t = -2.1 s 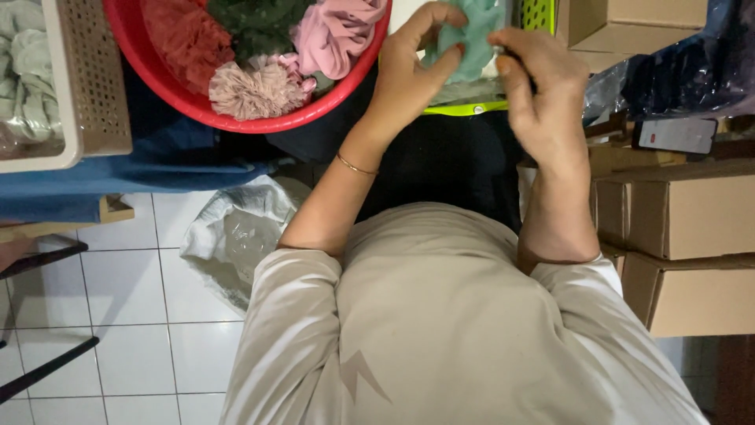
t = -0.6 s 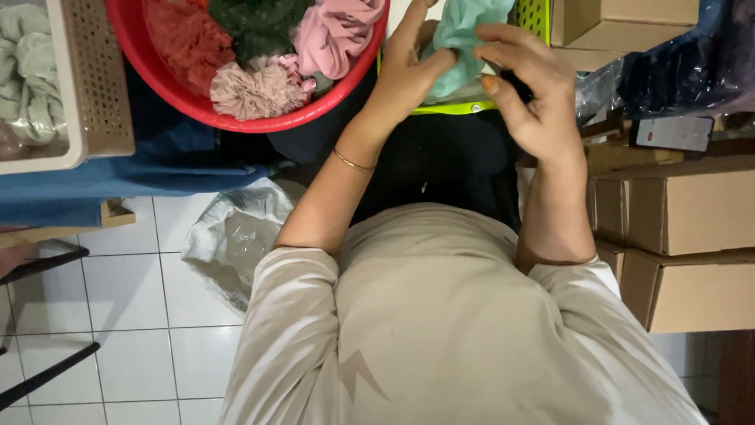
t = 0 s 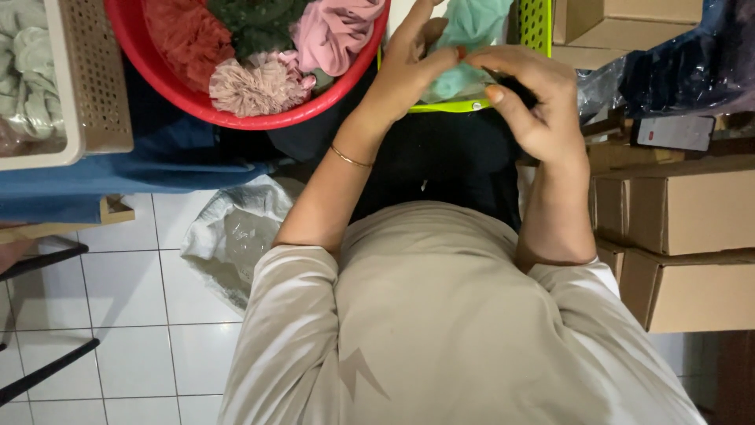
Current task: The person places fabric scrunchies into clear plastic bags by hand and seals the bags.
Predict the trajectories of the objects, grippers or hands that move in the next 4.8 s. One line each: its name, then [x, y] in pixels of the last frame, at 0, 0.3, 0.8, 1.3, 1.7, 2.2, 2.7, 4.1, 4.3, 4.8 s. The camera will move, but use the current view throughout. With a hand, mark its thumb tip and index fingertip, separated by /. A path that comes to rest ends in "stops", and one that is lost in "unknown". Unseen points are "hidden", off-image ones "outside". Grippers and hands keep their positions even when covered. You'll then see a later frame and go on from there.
black thread snips: [505, 80] [507, 68] [503, 77] [491, 71] [495, 69] [513, 65] [504, 72] [520, 76] [520, 75] [508, 70]
left hand: [457, 51]/outside [459, 68]/outside [466, 61]/outside [475, 62]/outside [467, 69]/outside [467, 57]/outside [459, 70]/outside [476, 48]/[467, 64] [470, 59]/[470, 58] [454, 64]/[482, 30]
right hand: [488, 88]/[471, 63] [488, 68]/[474, 46] [484, 77]/[473, 56] [474, 60]/[468, 37] [476, 59]/[470, 37] [494, 56]/[480, 39] [484, 60]/[475, 43] [508, 73]/[497, 46] [509, 71]/[497, 44] [494, 58]/[482, 41]

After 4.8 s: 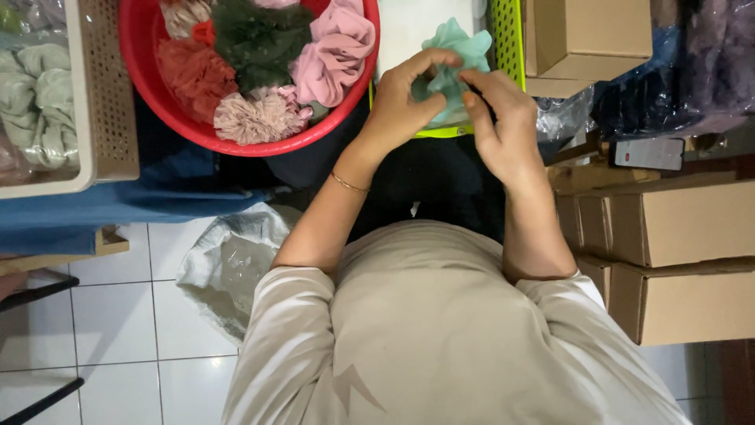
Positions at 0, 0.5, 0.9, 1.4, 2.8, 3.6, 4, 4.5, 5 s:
mint green scrunchie: [453, 68] [455, 66] [453, 74] [451, 76] [449, 65] [458, 65] [460, 71] [461, 78] [461, 82]
black thread snips: [483, 102] [478, 110] [500, 109] [510, 106] [497, 107] [507, 109] [520, 100] [501, 126] [518, 111]
left hand: [436, 97]/[458, 69] [443, 88]/[451, 82] [440, 81]/[444, 66] [440, 83]/[448, 60] [437, 88]/[436, 66] [445, 87]/[449, 42] [451, 109]/[463, 49] [441, 105]/[461, 55] [438, 109]/[461, 41]
right hand: [469, 92]/[459, 77] [464, 108]/[452, 93] [480, 96]/[468, 91] [491, 96]/[481, 86] [474, 92]/[464, 88] [481, 104]/[462, 86] [505, 103]/[486, 82] [474, 126]/[461, 102] [493, 100]/[483, 85]

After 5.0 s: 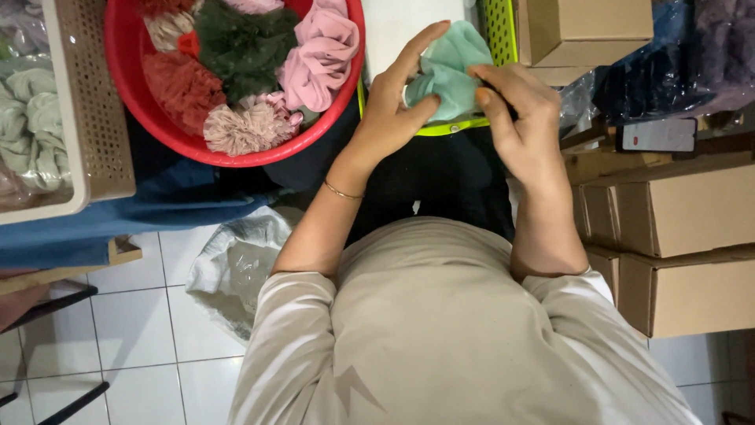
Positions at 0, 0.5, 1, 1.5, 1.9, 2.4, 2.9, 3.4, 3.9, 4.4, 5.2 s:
mint green scrunchie: [449, 71] [440, 69] [406, 33] [384, 35] [484, 43] [539, 28] [542, 60] [521, 74] [508, 95] [478, 96] [493, 79]
clear plastic bag: hidden hidden hidden hidden hidden hidden outside outside outside [389, 34] [333, 15]
black thread snips: [500, 99] [499, 67] [471, 121] [414, 113] stops
left hand: [429, 100]/[447, 28] [383, 41]/[411, 35] [388, 20]/[385, 1] [372, 23]/[366, 2] [423, 64]/[433, 11] [487, 81]/outside [436, 49]/outside [384, 15]/[397, 24] outside outside/[356, 42] [327, 49]/[315, 60]
right hand: [482, 88]/[472, 72] [465, 68]/[481, 20] [457, 119]/[448, 97] [418, 140]/[429, 106] [480, 60]/[502, 24] [561, 44]/outside [568, 69]/[567, 29] [542, 75]/[539, 43] [531, 95]/[521, 27] [508, 79]/[499, 70] [506, 78]/[520, 13]

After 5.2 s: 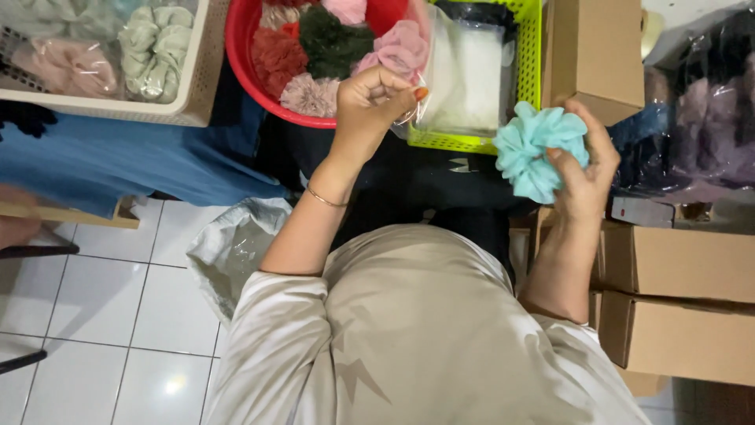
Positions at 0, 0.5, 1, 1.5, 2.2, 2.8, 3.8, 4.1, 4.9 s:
mint green scrunchie: [539, 150] [510, 152] [500, 154] [487, 150] [490, 162] [521, 125] [533, 115] [513, 116] [464, 110]
clear plastic bag: [439, 71] [492, 95] [485, 110] [498, 110] [487, 103] [490, 121] [494, 105] [498, 112] [470, 102]
left hand: [423, 94]/[411, 98] [481, 134]/[463, 138] [446, 111]/[474, 113] [419, 144]/[480, 115] [448, 115]/[469, 71] [480, 138]/[512, 88] [485, 119]/[512, 81] [493, 114]/[528, 67] [510, 50]/[530, 48]
right hand: [550, 151]/[569, 107] [517, 165]/[500, 95] [501, 145]/[491, 128] [496, 152]/[495, 128] [487, 165]/[499, 129] [511, 147]/[520, 128] [551, 135]/[565, 103] [515, 130]/[516, 87] [506, 97]/[518, 100]

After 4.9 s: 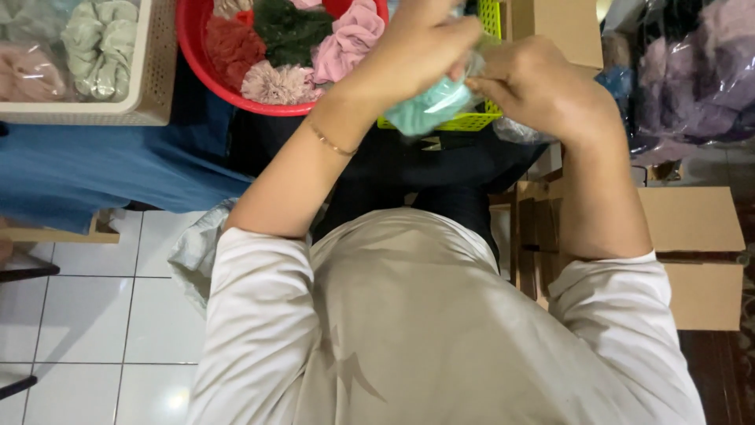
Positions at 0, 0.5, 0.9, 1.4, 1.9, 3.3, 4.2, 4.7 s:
mint green scrunchie: [431, 100] [434, 139] [439, 152] [428, 151] [466, 79] [433, 137] [428, 180] [467, 142]
clear plastic bag: [434, 92] [438, 139] [442, 143] [433, 141] [485, 79] [449, 139] [445, 180] [470, 140]
left hand: [468, 37]/[488, 33] [433, 131]/[440, 72] [443, 120]/[446, 98] [437, 91]/[436, 103] [400, 130]/[385, 92] [431, 136]/[419, 84] [424, 151]/[434, 157] [370, 142]/[378, 97]
right hand: [470, 84]/[483, 86] [480, 105]/[453, 110] [470, 117]/[464, 89] [472, 132]/[463, 99] [523, 68]/[521, 92] [463, 147]/[455, 141] [476, 169]/[471, 119] [520, 101]/[523, 103]

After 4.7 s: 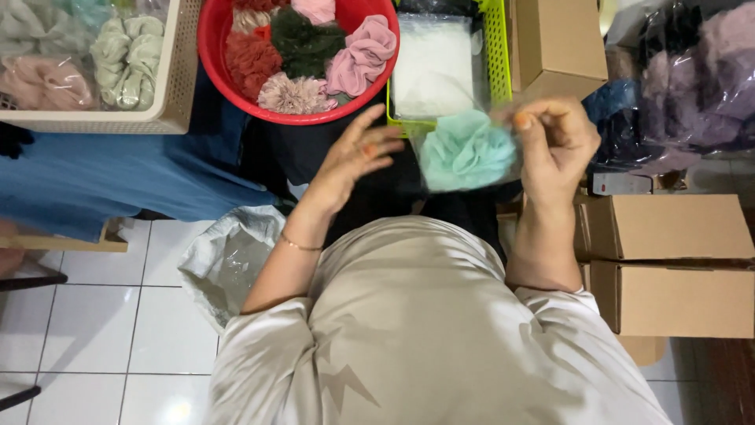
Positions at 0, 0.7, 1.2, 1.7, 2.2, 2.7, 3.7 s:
mint green scrunchie: [467, 151] [415, 197] [429, 193] [430, 214] stops
clear plastic bag: [470, 149] [421, 184] [430, 181] [434, 197] [430, 214] [432, 218] [438, 215]
left hand: [371, 151]/[379, 108] [394, 153]/[410, 156] [406, 138]/[432, 155] [432, 181]/[429, 166] [419, 188]/[423, 180] [411, 200]/[400, 220] [434, 225]/[438, 160]
right hand: [518, 110]/[522, 112] [463, 162]/[462, 164] [445, 168]/[457, 162] [437, 182]/[447, 173] [457, 187]/[450, 177] [472, 202]/[453, 208] [438, 220]/[446, 195]

